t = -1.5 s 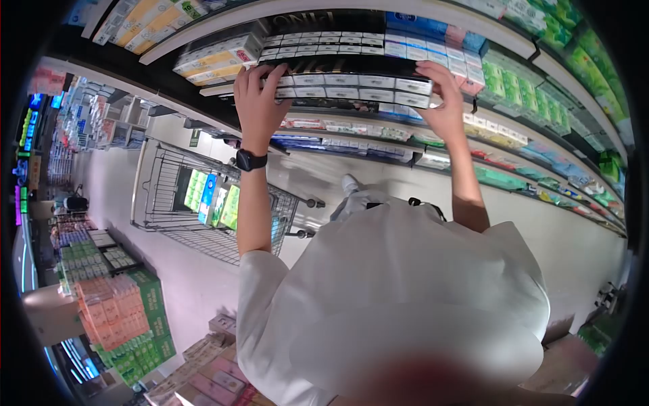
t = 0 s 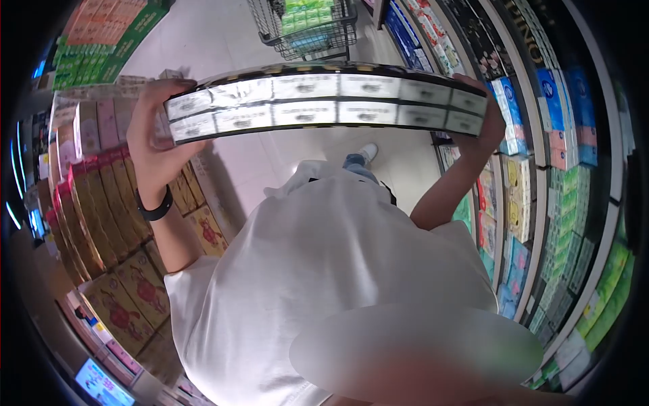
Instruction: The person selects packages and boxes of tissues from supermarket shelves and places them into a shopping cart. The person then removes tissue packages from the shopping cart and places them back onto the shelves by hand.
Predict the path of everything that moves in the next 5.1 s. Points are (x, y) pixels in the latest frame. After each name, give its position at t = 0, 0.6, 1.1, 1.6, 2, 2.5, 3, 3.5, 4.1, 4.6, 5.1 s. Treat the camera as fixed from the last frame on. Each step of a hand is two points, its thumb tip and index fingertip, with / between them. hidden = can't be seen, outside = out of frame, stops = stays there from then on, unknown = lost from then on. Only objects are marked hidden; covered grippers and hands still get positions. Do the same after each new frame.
black PINO tissue pack: (324, 99) (284, 118) (258, 42) outside outside outside stops
metal shopping cart: (304, 22) (304, 22) (304, 22) (304, 22) (304, 22) outside outside outside outside outside outside
left hand: (208, 132)/(184, 88) (249, 121)/(253, 130) (221, 45)/(222, 50) outside/(221, 4) outside outside outside outside outside outside unknown
right hand: (434, 118)/(464, 76) (324, 103)/(322, 114) (311, 40)/(312, 45) outside outside outside/(279, 1) (235, 18)/(251, 9) (232, 28)/(258, 21) (259, 103)/(265, 100) (369, 62)/(369, 64) outside

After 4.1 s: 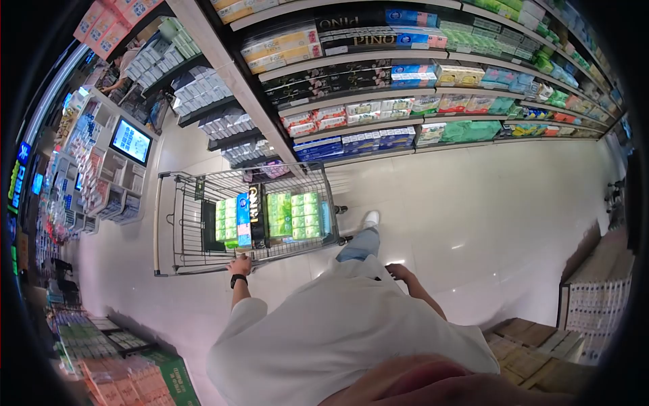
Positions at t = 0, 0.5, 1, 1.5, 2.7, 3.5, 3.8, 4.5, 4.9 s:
yellow and white Face tissue pack: (280, 44) (280, 44) (286, 40) (283, 55) (306, 231) (192, 227) (179, 202) (168, 167) (216, 199)
metal shopping cart: (251, 216) (215, 198) stops
left hand: (249, 257)/(246, 257) (262, 151)/(262, 151) (282, 48)/(275, 31) (278, 60)/(276, 46) (267, 230)/(261, 222) (172, 237)/(177, 233) (156, 206)/(157, 198) (158, 187)/(151, 172) (206, 212)/(210, 218)
right hand: (385, 274)/(381, 270) (377, 167)/(376, 168) (303, 40)/(301, 25) (319, 50)/(312, 37) (341, 213)/(339, 220) (227, 200)/(228, 192) (221, 184)/(227, 171) (216, 163)/(215, 144) (260, 188)/(263, 190)

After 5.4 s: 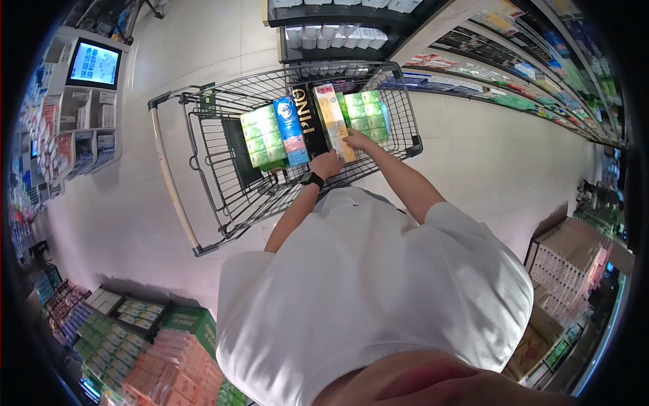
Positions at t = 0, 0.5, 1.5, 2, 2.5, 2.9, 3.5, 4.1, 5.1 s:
yellow and white Face tissue pack: (334, 123) (327, 121) (367, 187) (367, 187) (367, 187) (354, 155) (352, 150) (488, 180) (527, 169)
metal shopping cart: (292, 137) (292, 137) (300, 150) (309, 168) (309, 165) (307, 143) stops
left hand: (343, 159)/(332, 158) (312, 187)/(309, 188) (347, 203)/(345, 197) (350, 222)/(344, 214) (346, 206)/(338, 205) (348, 186)/(347, 175) (336, 179)/(336, 179) (384, 170)/(382, 169) (518, 157)/(513, 151)
right hand: (340, 139)/(342, 134) (332, 130)/(329, 122) (362, 208)/(363, 199) (404, 278)/(402, 278) (417, 254)/(414, 252) (347, 192)/(352, 186) (348, 177)/(349, 180) (446, 207)/(443, 190) (535, 182)/(530, 179)

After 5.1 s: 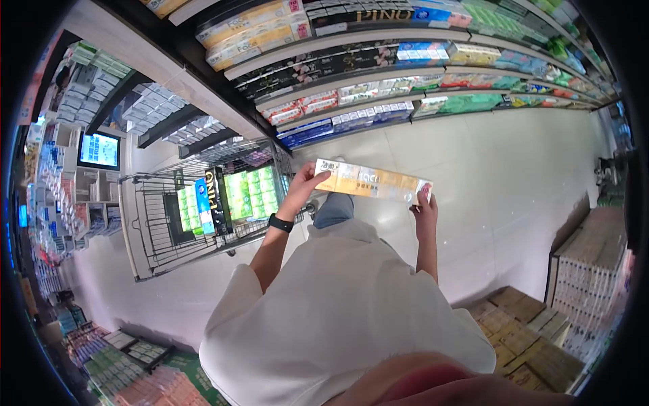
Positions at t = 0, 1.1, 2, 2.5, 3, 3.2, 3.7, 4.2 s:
black PINO tissue pack: (215, 200) (215, 200) (215, 200) (215, 200) (215, 200) (215, 200) (209, 201) (228, 238)
yellow and white Face tissue pack: (372, 182) (257, 28) stops
left hand: (327, 173)/(326, 169) (256, 22)/(255, 16) outside/(368, 349) outside (121, 359)/(117, 365) (92, 317)/(85, 318) (66, 295)/(62, 280) (72, 339)/(62, 322)
right hand: (423, 193)/(421, 191) (320, 21)/(316, 17) (347, 195)/(343, 196) (276, 256)/(275, 257) (235, 217)/(238, 214) (218, 217)/(225, 219) (211, 217)/(213, 220) (223, 265)/(231, 260)

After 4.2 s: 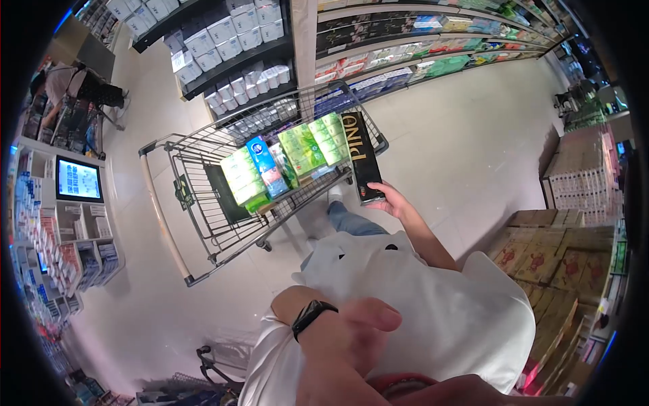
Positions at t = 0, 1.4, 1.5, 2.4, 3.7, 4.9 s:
black PINO tissue pack: (362, 156) (474, 138) (471, 128) (438, 67) (447, 98) (374, 1)
left hand: outside (568, 124)/(572, 128) (525, 95)/(528, 99) (430, 38)/(425, 36) (460, 73)/(447, 74) outside
right hand: (370, 183)/(366, 183) (487, 154)/(480, 152) (485, 142)/(478, 140) (474, 70)/(470, 68) (486, 80)/(483, 82) outside

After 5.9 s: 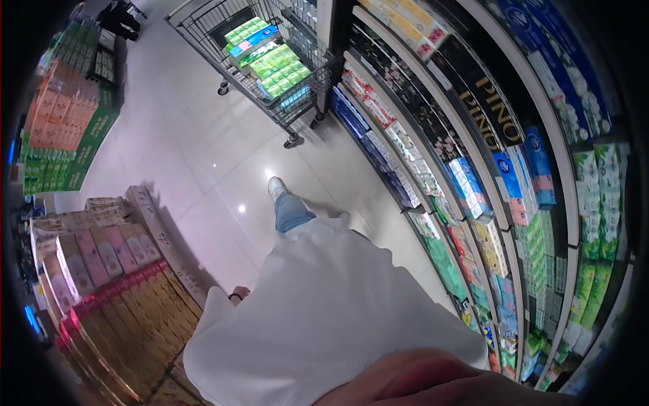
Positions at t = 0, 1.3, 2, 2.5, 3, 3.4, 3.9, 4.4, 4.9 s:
blue and pink Vinda tissue pack: (253, 42) (253, 42) (258, 40) (252, 48) (145, 122) (145, 178) (183, 211) (276, 232) (426, 230)
left hand: (256, 268)/(256, 269) (172, 122)/(175, 124) (239, 47)/(238, 47) (218, 35)/(219, 38) (187, 52)/(197, 65) (155, 144)/(161, 159) (207, 182)/(205, 191) (297, 203)/(295, 206) (430, 201)/(445, 182)
right hand: (380, 281)/(379, 281) (250, 86)/(251, 94) (238, 45)/(243, 54) (241, 50)/(252, 56) (115, 151)/(126, 156) (127, 217)/(138, 219) (167, 251)/(170, 239) (273, 274)/(265, 265) (428, 270)/(437, 270)

